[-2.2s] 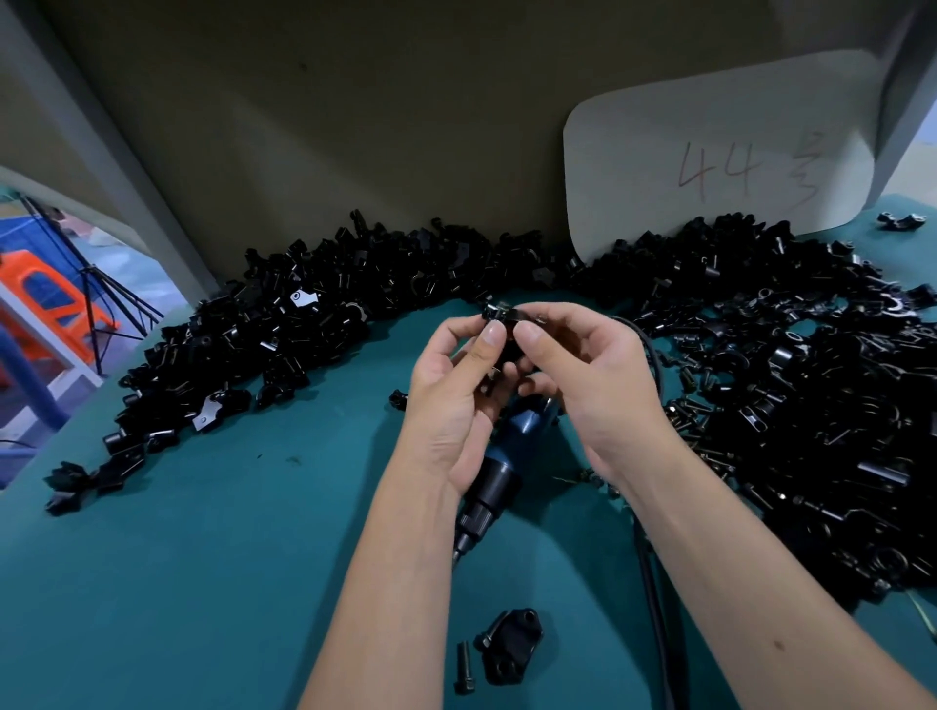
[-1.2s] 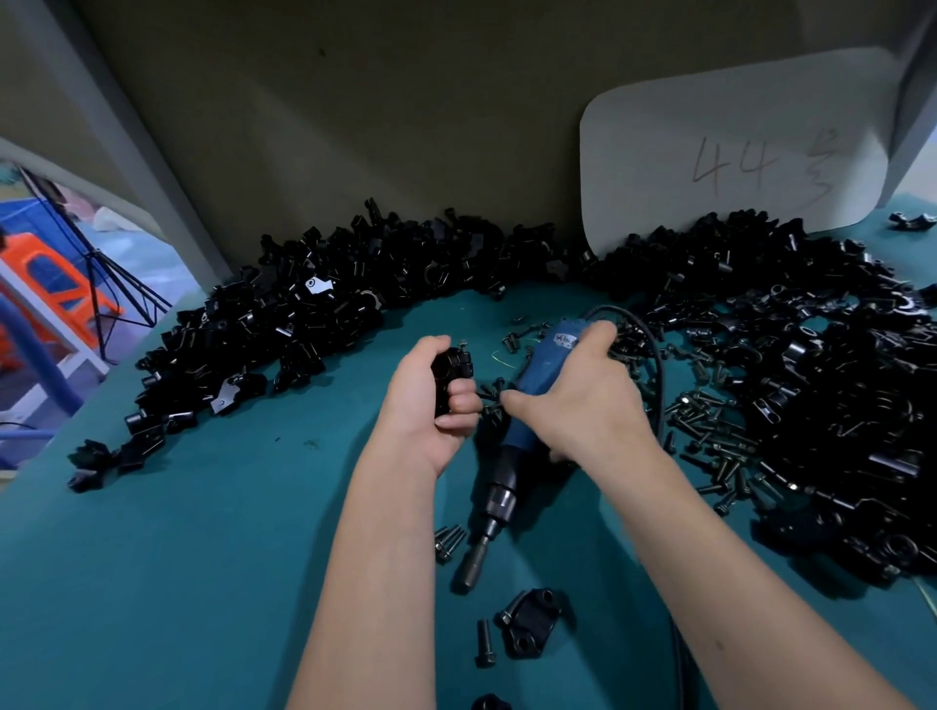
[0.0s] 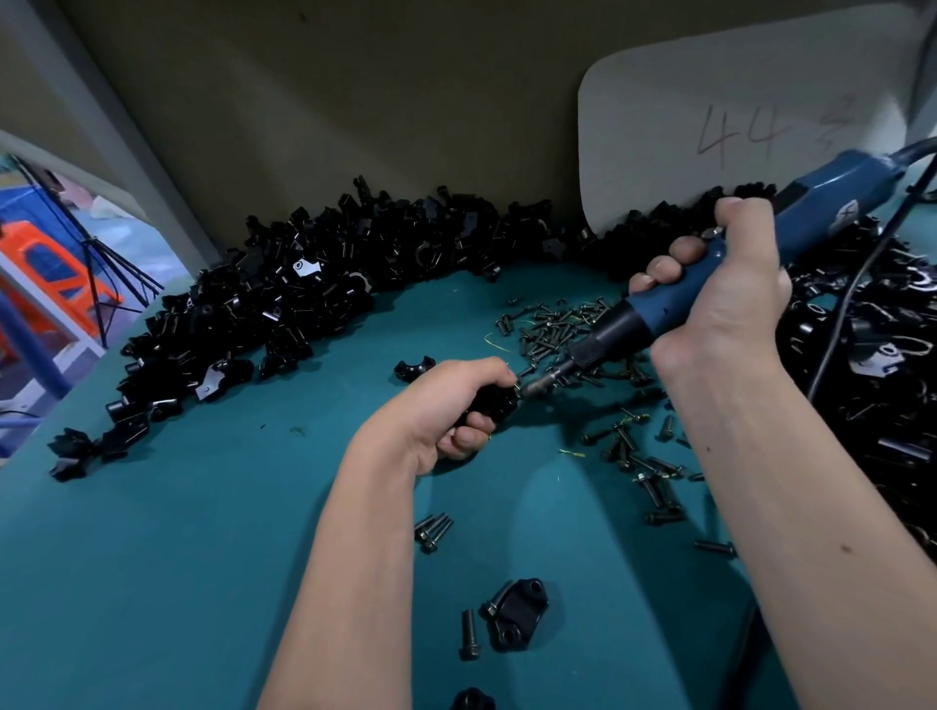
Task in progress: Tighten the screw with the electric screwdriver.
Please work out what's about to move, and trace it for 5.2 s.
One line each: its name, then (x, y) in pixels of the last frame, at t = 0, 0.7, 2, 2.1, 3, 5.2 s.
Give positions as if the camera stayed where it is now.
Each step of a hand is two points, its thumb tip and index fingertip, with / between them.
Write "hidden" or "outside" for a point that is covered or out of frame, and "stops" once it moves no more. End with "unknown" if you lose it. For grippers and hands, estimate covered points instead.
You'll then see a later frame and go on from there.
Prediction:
blue electric screwdriver: (710, 281) (704, 281) (707, 267) (706, 262) (722, 274) hidden
black two-piece clamp with screws: (495, 403) (500, 405) (498, 411) (493, 404) (506, 376) (514, 363)
left hand: (511, 380)/(492, 398) (516, 384)/(498, 400) (526, 388)/(501, 403) (519, 379)/(495, 394) (565, 393)/(503, 390) (546, 368)/(525, 370)
right hand: (698, 209)/(710, 234) (690, 220)/(710, 236) (722, 171)/(726, 206) (719, 181)/(731, 213) (744, 179)/(743, 223) unknown

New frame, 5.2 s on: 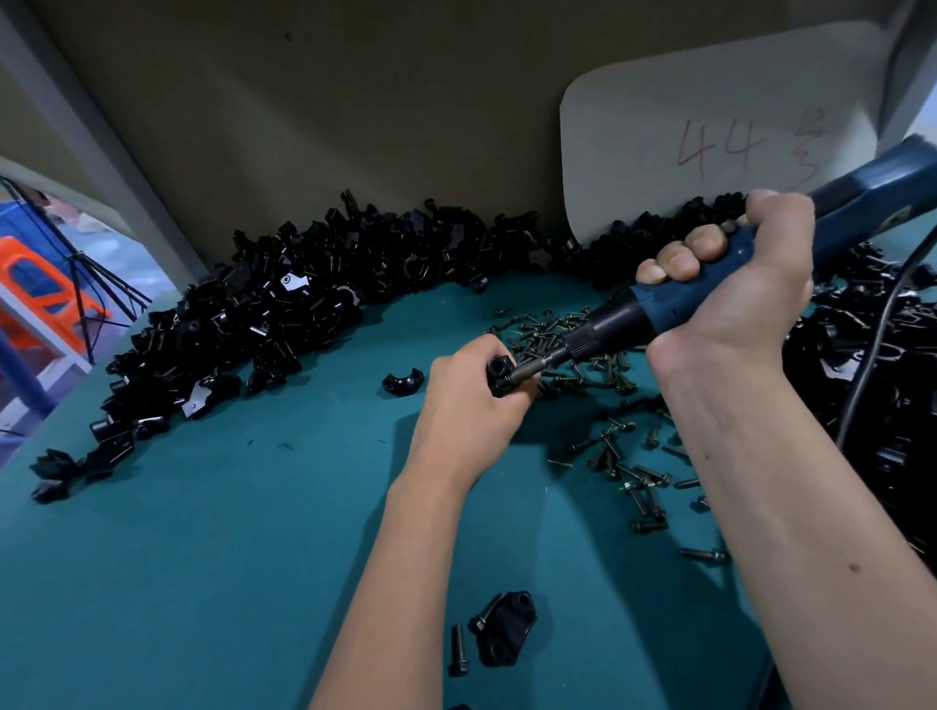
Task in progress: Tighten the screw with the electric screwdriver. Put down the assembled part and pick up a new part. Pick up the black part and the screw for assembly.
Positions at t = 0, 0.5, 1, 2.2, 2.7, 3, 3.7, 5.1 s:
blue electric screwdriver: hidden (710, 277) (573, 342) (509, 394) stops
black two-piece clamp with screws: (501, 375) (431, 346) (443, 351) (469, 318) (711, 309) hidden hidden hidden
left hand: (532, 379)/(511, 381) (473, 326)/(451, 352) (425, 324)/(434, 342) (454, 291)/(475, 310) (707, 269)/(700, 283) (898, 303)/(876, 299) (788, 275)/(787, 308) (381, 325)/(343, 304)

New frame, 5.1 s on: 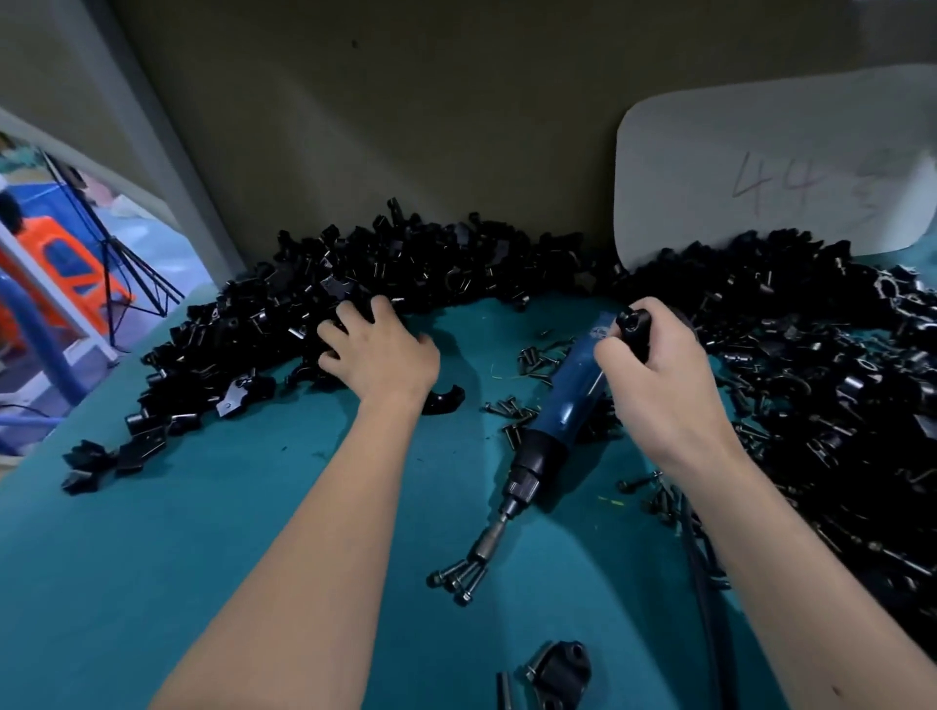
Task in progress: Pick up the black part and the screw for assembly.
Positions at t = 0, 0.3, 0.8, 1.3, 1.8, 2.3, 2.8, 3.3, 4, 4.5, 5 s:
black clamp half with raised boss: (634, 328) (644, 340) (636, 342) (613, 344) (618, 334) (617, 329) (595, 336) (598, 333) (563, 348) (587, 366) (606, 374)
black curved clamp half: hidden (421, 324) (520, 340) (539, 348) (538, 349) (551, 344) (571, 341) (579, 329) (544, 336) (570, 359) (589, 369)
left hand: (421, 337)/(384, 313) (404, 351)/(412, 321) (506, 348)/(504, 336) (553, 369)/(538, 339) (537, 357)/(555, 321) (549, 350)/(547, 340) (572, 354)/(576, 328) (594, 352)/(592, 331) (557, 354)/(542, 337) (588, 379)/(579, 349) (604, 387)/(600, 356)
right hand: (608, 343)/(614, 350) (631, 340)/(622, 328) (604, 332)/(593, 331) (603, 361)/(589, 309) (598, 362)/(606, 305) (634, 322)/(625, 297) (605, 334)/(602, 317) (606, 343)/(608, 316) (621, 426)/(616, 423) (608, 351)/(610, 352) (603, 335)/(645, 379)

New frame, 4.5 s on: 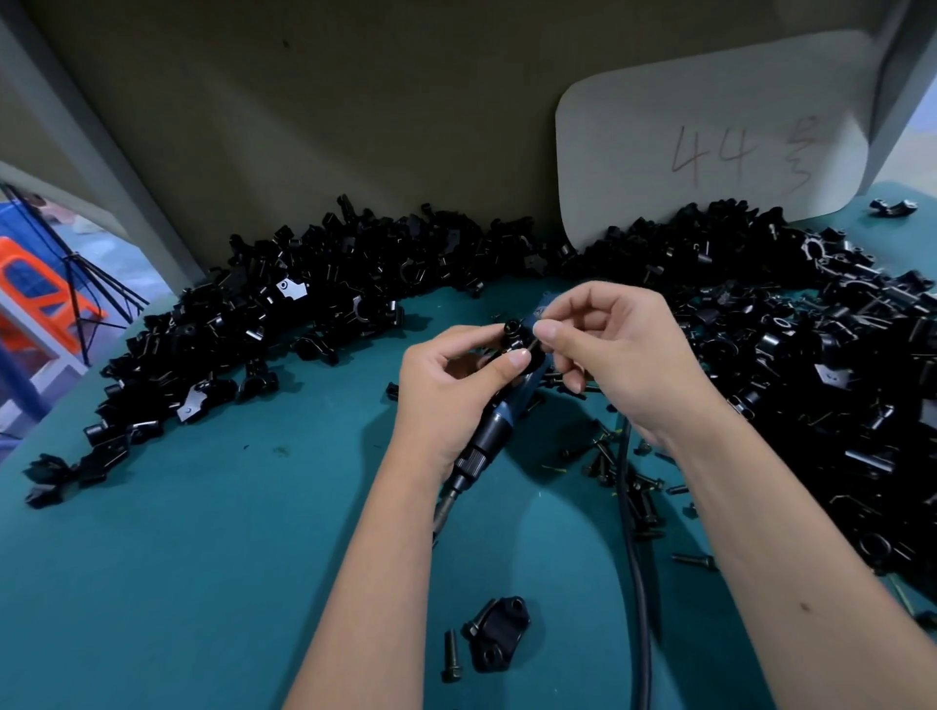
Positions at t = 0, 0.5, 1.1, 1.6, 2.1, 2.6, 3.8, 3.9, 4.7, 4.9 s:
black clamp half with raised boss: (523, 344) (540, 349) (484, 334) (507, 337) (511, 338) (520, 330) (514, 329) stops
black curved clamp half: (507, 338) (524, 346) (466, 338) (485, 340) (487, 340) (498, 333) (492, 330) (494, 330) (481, 330) (489, 332)
dark metal screw: (530, 335) (531, 331) (462, 307) (484, 315) (490, 315) (500, 305) (491, 305) (495, 305) (479, 306) (490, 308)
dark metal screw: hidden hidden hidden (539, 320) (527, 326) (533, 315) (530, 313) (530, 313) (521, 309) (523, 318)
left hand: (523, 356)/(515, 329) (538, 362)/(534, 333) (472, 330)/(465, 327) (523, 357)/(503, 331) (528, 359)/(506, 335) (535, 351)/(520, 329) (529, 351)/(515, 329) (532, 352)/(514, 328) (520, 348)/(501, 325) (535, 356)/(513, 332)
right hand: (540, 328)/(542, 328) (532, 313)/(575, 352) (547, 441)/(561, 436) (539, 304)/(547, 298) (522, 319)/(535, 321) (525, 300)/(550, 318) (525, 299)/(530, 318) (524, 297)/(543, 320) (524, 302)/(506, 298) (517, 308)/(532, 320)

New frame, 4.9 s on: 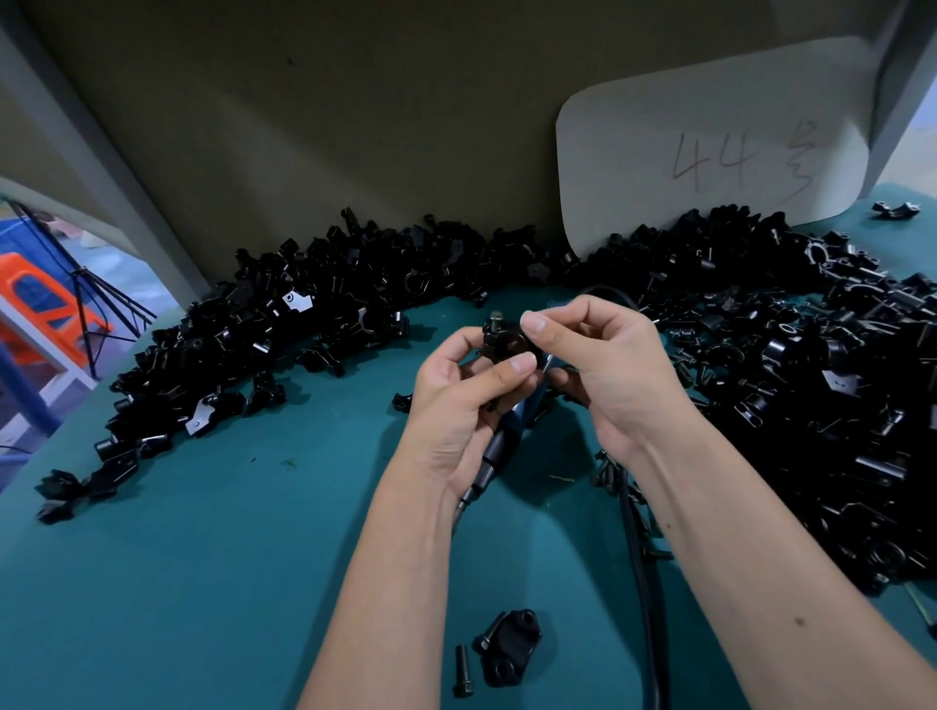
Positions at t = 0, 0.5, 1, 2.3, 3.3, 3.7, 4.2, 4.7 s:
left hand: (541, 365)/(519, 342) (534, 358)/(515, 337) (508, 330)/(508, 328) (517, 345)/(518, 332) (530, 354)/(514, 338) (541, 354)/(514, 338) (532, 358)/(512, 334) (529, 361)/(513, 341)
right hand: (522, 319)/(538, 331) (531, 298)/(560, 335) (526, 319)/(513, 314) (529, 316)/(526, 322) (522, 322)/(527, 327) (519, 309)/(532, 338) (523, 329)/(519, 329) (520, 310)/(538, 343)

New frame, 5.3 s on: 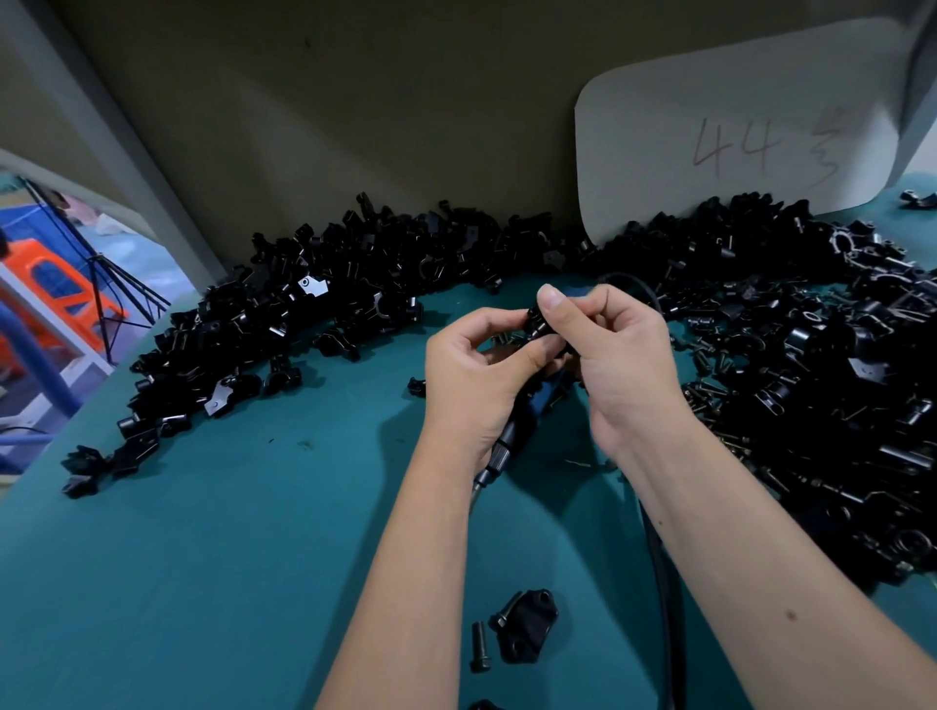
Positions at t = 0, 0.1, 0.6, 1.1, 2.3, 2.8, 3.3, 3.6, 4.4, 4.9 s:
black curved clamp half: (534, 325) (535, 325) (517, 328) (518, 332) (506, 329) (508, 330) (507, 330) (506, 330) (506, 331) (525, 321)
left hand: (560, 342)/(540, 323) (562, 341)/(539, 324) (523, 328)/(516, 317) (522, 329)/(525, 319) (533, 332)/(536, 329) (534, 333)/(529, 328) (539, 335)/(525, 326) (536, 334)/(523, 329) (538, 333)/(515, 326) (546, 339)/(532, 329)
right hand: (536, 292)/(566, 326) (539, 292)/(574, 332) (544, 300)/(546, 310) (555, 283)/(552, 305) (550, 313)/(540, 298) (558, 294)/(546, 312) (555, 295)/(541, 312) (543, 300)/(540, 308) (551, 297)/(540, 303) (548, 310)/(537, 304)

